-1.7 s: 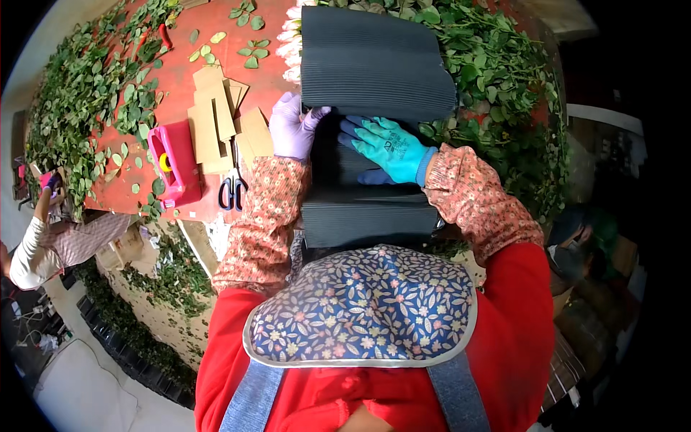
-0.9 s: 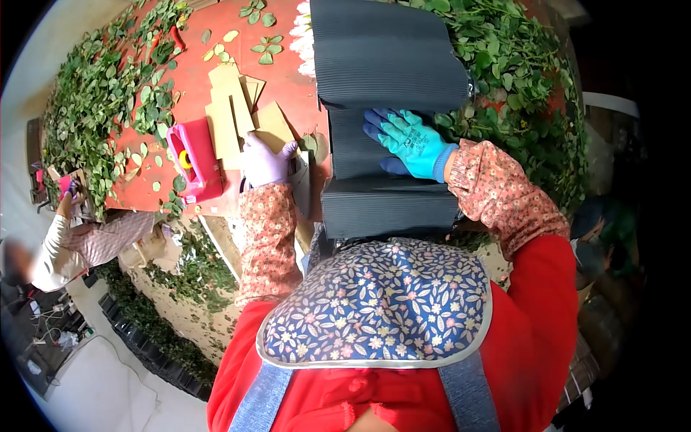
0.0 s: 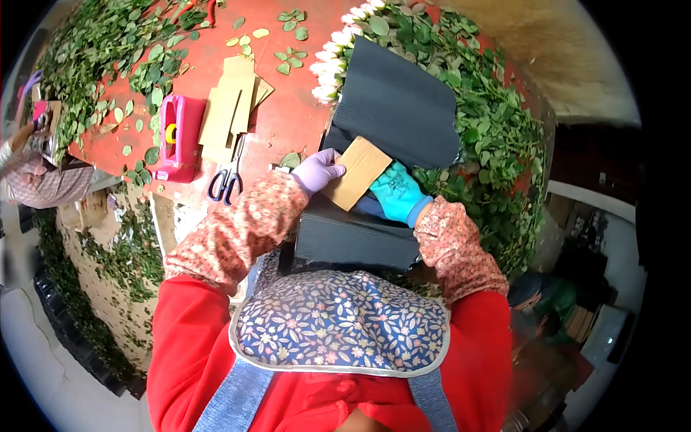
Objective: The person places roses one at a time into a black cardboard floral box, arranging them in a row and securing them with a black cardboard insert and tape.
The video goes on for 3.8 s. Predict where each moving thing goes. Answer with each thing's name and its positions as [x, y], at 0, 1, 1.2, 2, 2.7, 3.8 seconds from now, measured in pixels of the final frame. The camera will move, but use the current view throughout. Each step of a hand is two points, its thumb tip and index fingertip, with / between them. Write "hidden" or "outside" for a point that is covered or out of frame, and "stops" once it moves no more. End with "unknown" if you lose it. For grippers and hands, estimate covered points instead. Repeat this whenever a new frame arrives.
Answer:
small brown cardboard piece: [357, 173] [353, 172] [347, 172] [342, 175] [344, 173] hidden
left hand: [345, 168]/[345, 169] [350, 176]/[335, 171] [347, 177]/[333, 172] [308, 184]/[297, 179] [340, 187]/[326, 148] [370, 174]/[372, 146]
right hand: [363, 201]/[360, 173] [363, 168]/[382, 164] [353, 188]/[354, 154] [350, 204]/[348, 164] [354, 202]/[353, 158] [375, 167]/[371, 155]

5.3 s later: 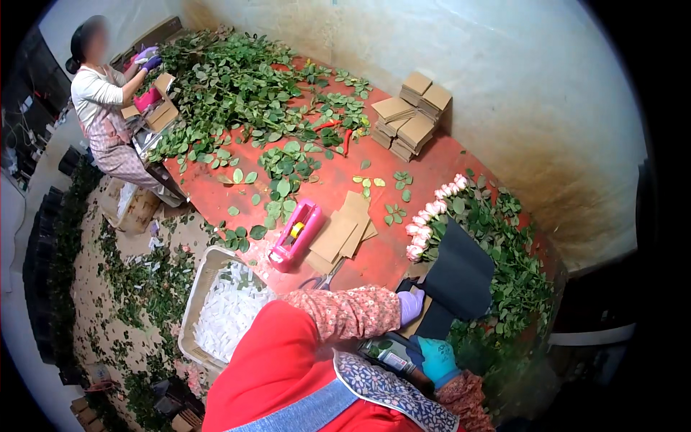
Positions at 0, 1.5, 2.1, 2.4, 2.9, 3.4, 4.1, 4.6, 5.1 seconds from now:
bunch of pink roses: hidden hidden hidden [468, 241] [470, 235] [531, 221] [533, 294] [444, 334] [432, 329]
left hand: [418, 300]/[416, 293] [381, 299]/[391, 291] [393, 310]/[390, 304] [405, 314]/[407, 299] [415, 320]/[417, 310] [409, 316]/[406, 305] [411, 306]/[407, 299] [397, 307]/[412, 298] [405, 303]/[407, 288]
right hand: [410, 352]/[414, 340] [472, 280]/[472, 253] [491, 270]/[485, 254] [492, 271]/[488, 259] [497, 268]/[498, 269] [536, 259]/[543, 246] [553, 314]/[552, 303] [475, 355]/[477, 338] [467, 348]/[470, 325]

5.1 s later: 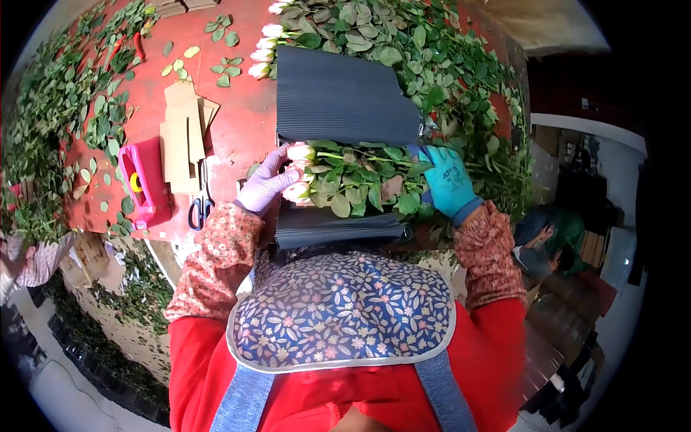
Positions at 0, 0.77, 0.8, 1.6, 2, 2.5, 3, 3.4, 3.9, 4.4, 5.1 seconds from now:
left hand: [299, 171]/[299, 143] [312, 176]/[299, 145] [311, 174]/[300, 145] [308, 196]/[316, 176] [312, 201]/[319, 177] [309, 199]/[316, 178] [309, 222]/[316, 207] [308, 219]/[320, 204] [304, 224]/[319, 210] [301, 200]/[297, 189] [316, 200]/[310, 190]
right hand: [429, 178]/[415, 148] [370, 188]/[352, 176] [369, 189]/[351, 178] [349, 216]/[339, 205] [356, 199]/[346, 185] [336, 214]/[336, 209] [334, 206]/[339, 197] [337, 194]/[340, 191] [336, 200]/[341, 198] [330, 200]/[333, 197] [342, 194]/[344, 192]

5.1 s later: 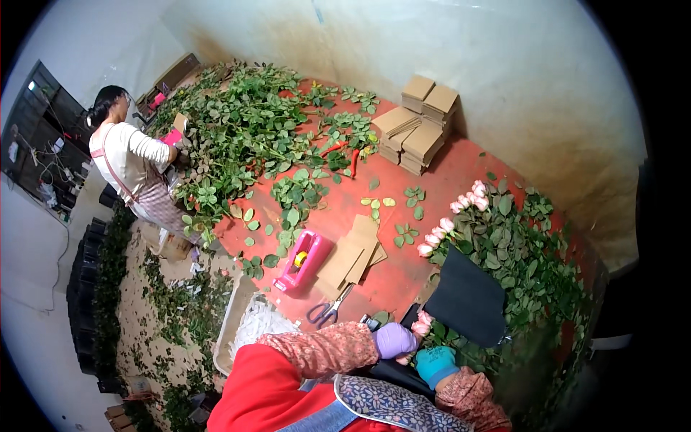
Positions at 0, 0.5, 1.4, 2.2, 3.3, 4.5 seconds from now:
left hand: [400, 352]/[400, 343] [402, 339]/[404, 330] [407, 346]/[414, 330] [404, 359]/[413, 338] [394, 328]/[400, 322] [397, 339]/[400, 336]
right hand: [419, 358]/[422, 357] [423, 362]/[424, 356] [433, 348]/[437, 346] [430, 345]/[432, 344] [426, 348]/[428, 347] [424, 350]/[439, 352]

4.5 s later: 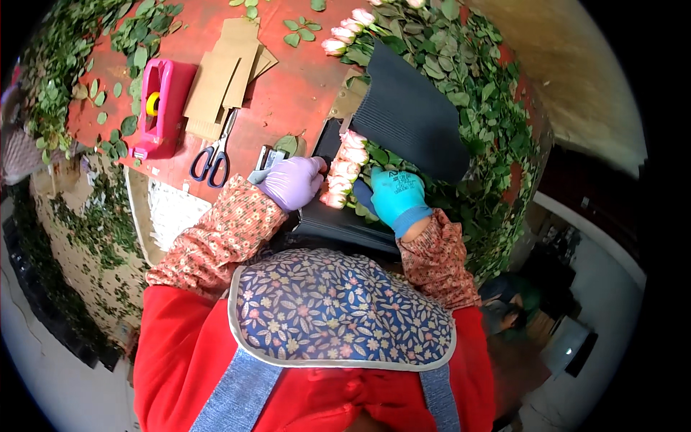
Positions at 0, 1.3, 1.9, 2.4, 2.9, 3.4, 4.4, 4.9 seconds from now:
left hand: [318, 174]/[320, 168] [338, 176]/[354, 163] [357, 188]/[356, 178] [348, 174]/[346, 163] [334, 191]/[347, 174] [345, 177]/[355, 151] [344, 177]/[348, 161] [336, 178]/[349, 153]
right hand: [358, 184]/[378, 185] [364, 197]/[375, 188] [396, 160]/[393, 151] [380, 161]/[376, 151] [363, 172]/[362, 158] [364, 167]/[366, 162] [360, 169]/[362, 160] [384, 190]/[393, 173]

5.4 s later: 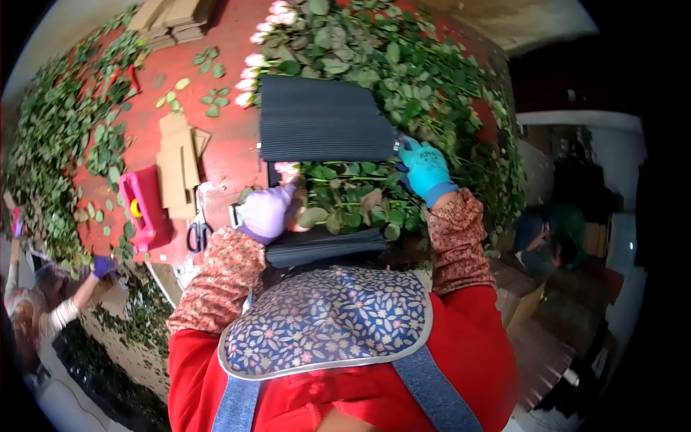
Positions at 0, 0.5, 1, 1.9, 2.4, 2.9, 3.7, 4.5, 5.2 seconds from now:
bunch of pink roses: [348, 194] [352, 192] [352, 193] [338, 193] [335, 188] [339, 185] [342, 183] [342, 193] [331, 204]
left hand: [298, 202]/[293, 177] [301, 208]/[299, 177] [301, 202]/[302, 176] [248, 201]/[251, 183] [274, 206]/[267, 199] [308, 211]/[298, 205] [301, 211]/[300, 206] [289, 221]/[282, 202] [296, 212]/[293, 175]
right hand: [409, 164]/[403, 149] [414, 169]/[409, 160] [408, 163]/[405, 156] [366, 203]/[362, 183] [325, 204]/[334, 195] [332, 217]/[333, 211] [319, 226]/[328, 221] [321, 222]/[321, 223] [312, 194]/[310, 169]

